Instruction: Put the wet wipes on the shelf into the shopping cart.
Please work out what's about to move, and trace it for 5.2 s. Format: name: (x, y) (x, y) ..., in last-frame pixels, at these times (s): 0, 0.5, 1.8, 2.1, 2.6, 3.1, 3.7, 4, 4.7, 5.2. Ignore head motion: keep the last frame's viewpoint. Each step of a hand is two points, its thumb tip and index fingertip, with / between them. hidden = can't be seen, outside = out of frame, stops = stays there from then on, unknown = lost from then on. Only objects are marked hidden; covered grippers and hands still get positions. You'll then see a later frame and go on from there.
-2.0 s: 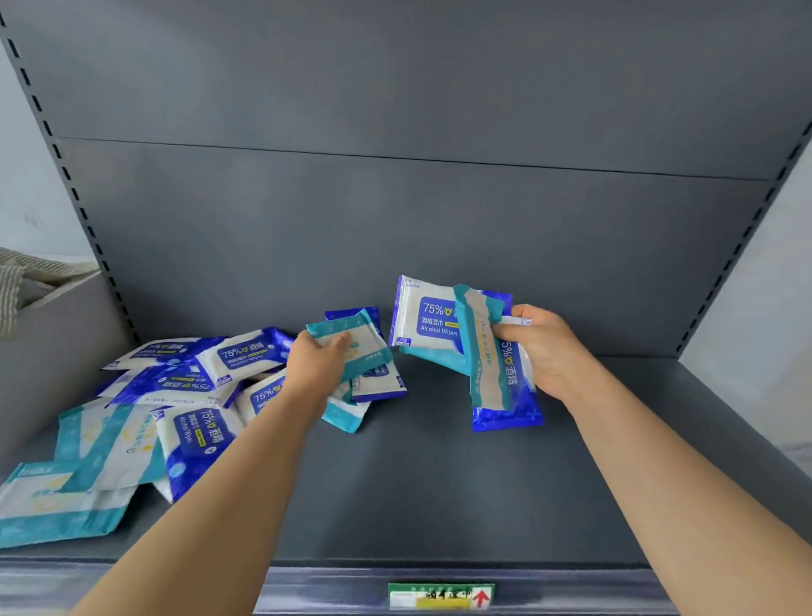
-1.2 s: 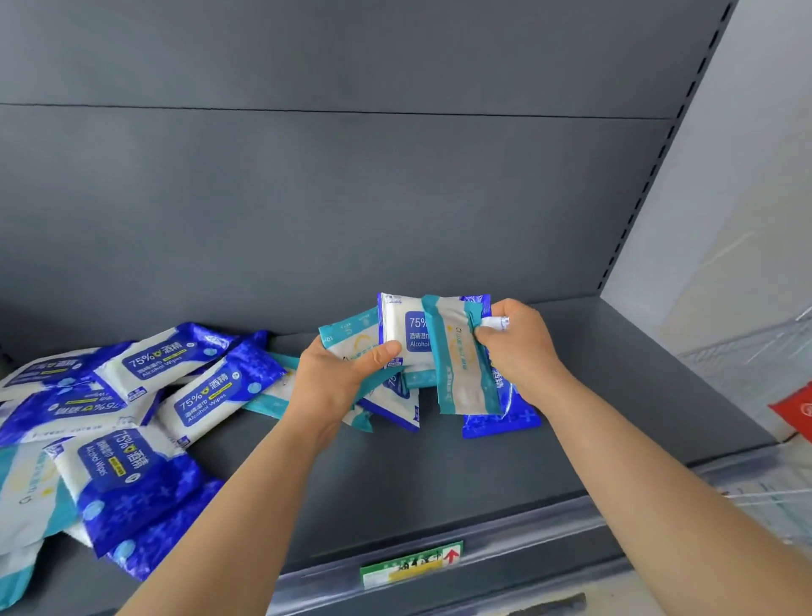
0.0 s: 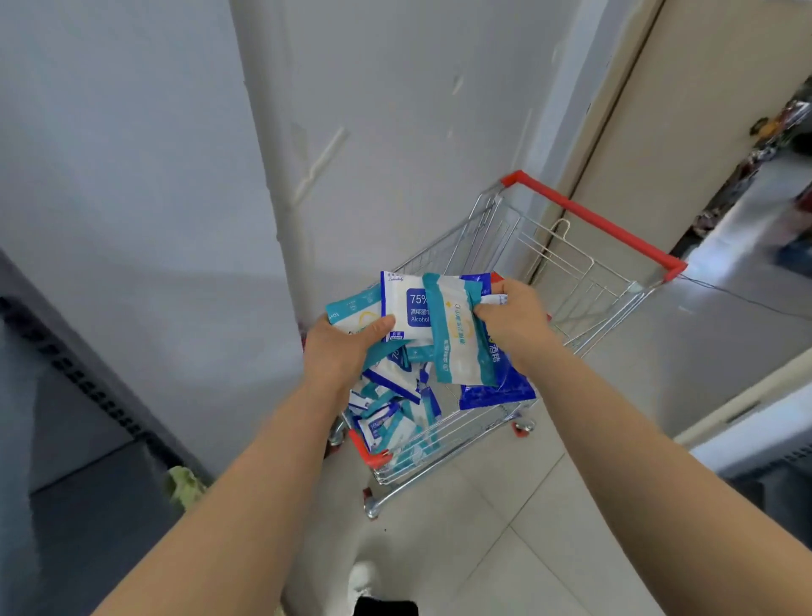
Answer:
bunch of blue and teal wipe packs: (431, 335) (407, 350) (405, 430) (405, 422) (411, 361) hidden hidden hidden hidden hidden
left hand: (391, 312)/(364, 314) (385, 343)/(373, 344) (366, 412)/(364, 415) (369, 393)/(362, 395) (341, 293)/(340, 297) outside unknown
right hand: (475, 297)/(479, 293) (433, 336)/(432, 334) (415, 411)/(427, 405) (413, 409)/(429, 398) (364, 297)/(359, 280) outside unknown

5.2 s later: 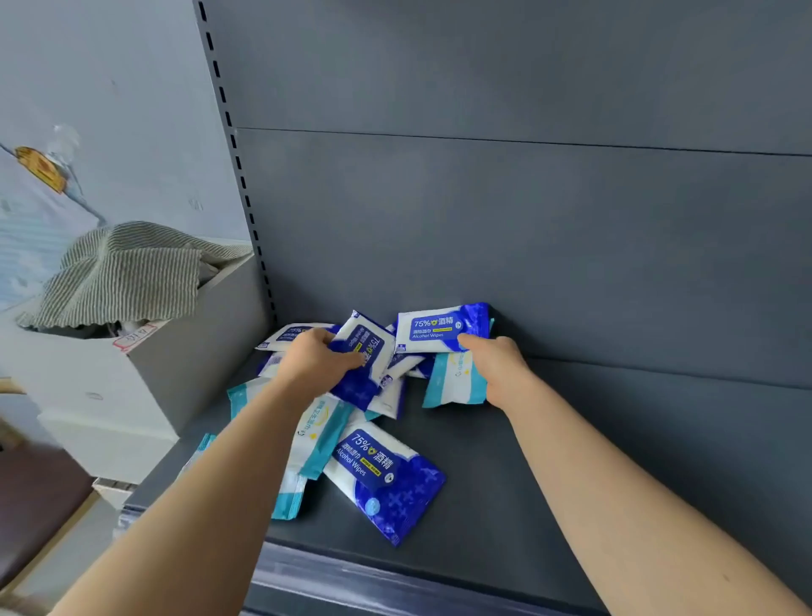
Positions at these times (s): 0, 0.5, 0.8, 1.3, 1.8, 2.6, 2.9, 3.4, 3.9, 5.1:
bunch of mostly blue wipe packs: (425, 349) (439, 359) (461, 367) (478, 382) (492, 385) (579, 381) (703, 415) outside outside outside
left hand: (363, 353)/(342, 345) (399, 367)/(371, 333) (430, 369)/(402, 363) (453, 370)/(416, 356) (489, 357)/(453, 336) (581, 345)/(544, 304) (704, 374)/(655, 319) outside outside outside
right hand: (454, 341)/(458, 350) (471, 350)/(476, 346) (500, 360)/(503, 359) (510, 364)/(514, 362) (510, 375)/(513, 368) (600, 367)/(609, 357) (730, 401)/(742, 394) outside outside outside

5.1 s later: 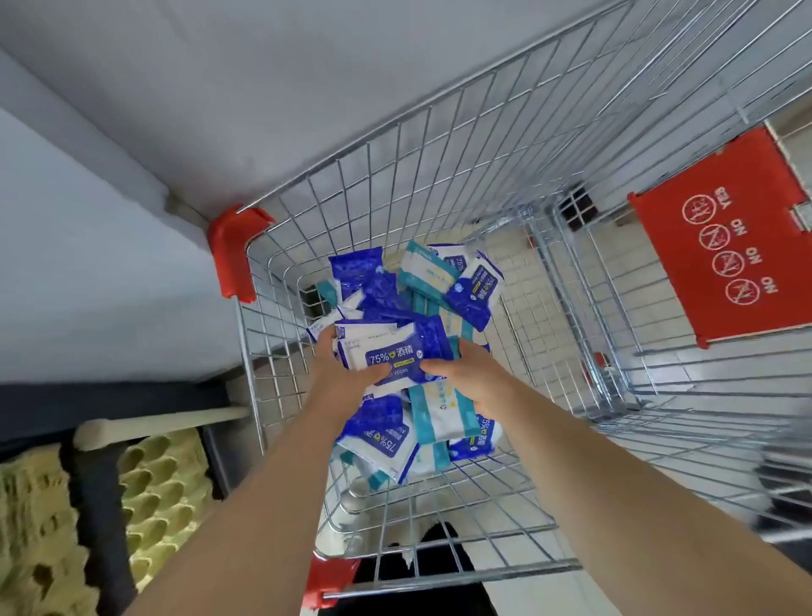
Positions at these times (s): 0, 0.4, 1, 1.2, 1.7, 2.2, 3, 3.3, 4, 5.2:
bunch of mostly blue wipe packs: (403, 387) (398, 398) (385, 448) (385, 448) hidden hidden hidden hidden hidden hidden
left hand: (389, 367)/(344, 327) (393, 382)/(361, 360) (319, 368)/(307, 332) unknown
right hand: (416, 367)/(424, 360) (416, 391)/(430, 376) (389, 379)/(410, 313) unknown

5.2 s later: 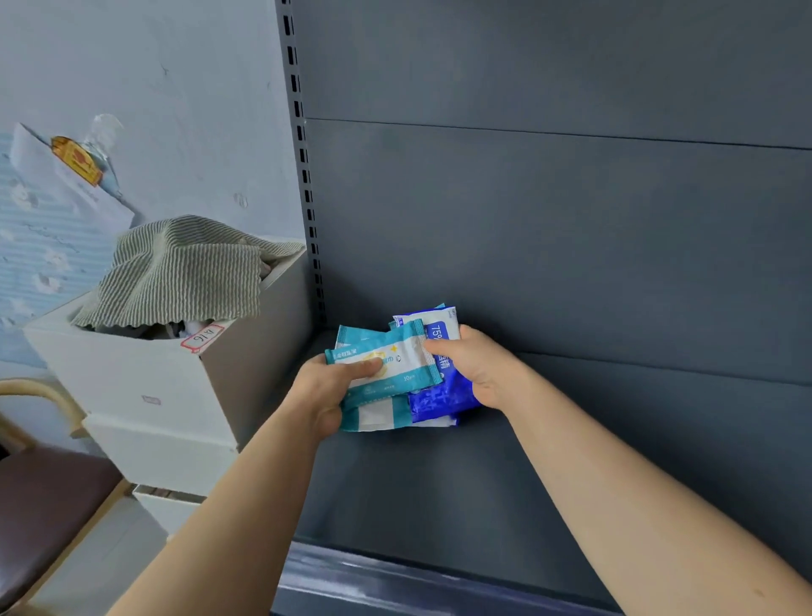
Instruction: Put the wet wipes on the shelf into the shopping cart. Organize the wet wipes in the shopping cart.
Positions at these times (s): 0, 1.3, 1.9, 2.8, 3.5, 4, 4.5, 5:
bunch of mostly teal wipe packs: (400, 372) hidden outside outside outside stops

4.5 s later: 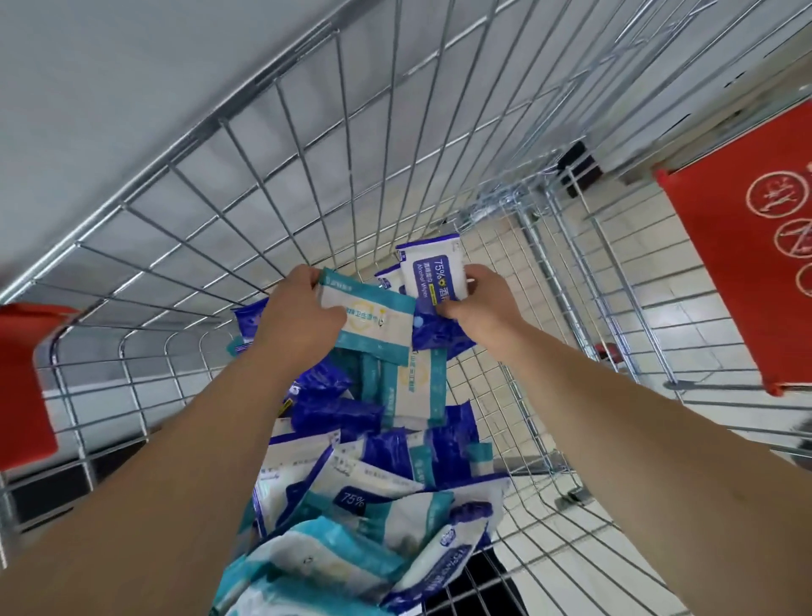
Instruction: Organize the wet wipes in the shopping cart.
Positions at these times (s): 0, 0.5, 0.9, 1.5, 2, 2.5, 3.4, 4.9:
blue alcohol wipe packs: (435, 290) (497, 263) (517, 234) stops
teal and white wipe packs: (368, 318) (393, 308) (397, 311) (441, 311) (597, 369) (595, 394) stops
bunch of blue alcohol wipe packs: (298, 362) (298, 362) (298, 362) (298, 362) (298, 362) (298, 362) (257, 348) (479, 265)
left hand: (339, 304)/(326, 278) (367, 297)/(352, 279) (374, 306)/(348, 290) (414, 313)/(391, 277) (557, 365)/(537, 343) (557, 350)/(538, 338) (248, 360)/(236, 357) (454, 264)/(419, 171)
right hand: (436, 309)/(446, 280) (499, 281)/(504, 266) (502, 295)/(515, 289) (457, 336)/(448, 312) (622, 381)/(586, 345) (596, 351)/(602, 326) (304, 350)/(296, 338) (537, 270)/(529, 260)

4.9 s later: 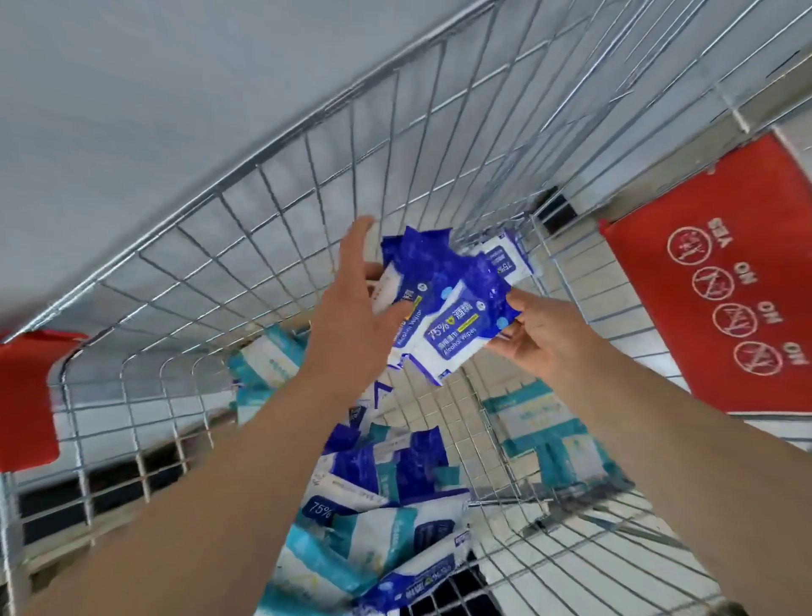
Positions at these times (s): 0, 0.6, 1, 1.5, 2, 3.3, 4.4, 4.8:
bunch of blue alcohol wipe packs: (438, 302) (456, 283) (476, 275) (468, 277) stops
bunch of teal wipe packs: (269, 366) (269, 366) (269, 366) (269, 366) (292, 370) (426, 353) (546, 473) (546, 473)
left hand: (414, 301)/(383, 224) (434, 293)/(437, 276) (463, 272)/(435, 261) (357, 309)/(349, 291) (269, 419)/(268, 402) (415, 352)/(385, 319) (413, 441)/(399, 400) outside/(272, 508)
right hand: (496, 307)/(488, 298) (519, 282)/(512, 270) (505, 279)/(502, 266) (446, 319)/(451, 284) (329, 386)/(333, 366) (471, 348)/(462, 316) (467, 428)/(458, 381) (375, 546)/(369, 490)

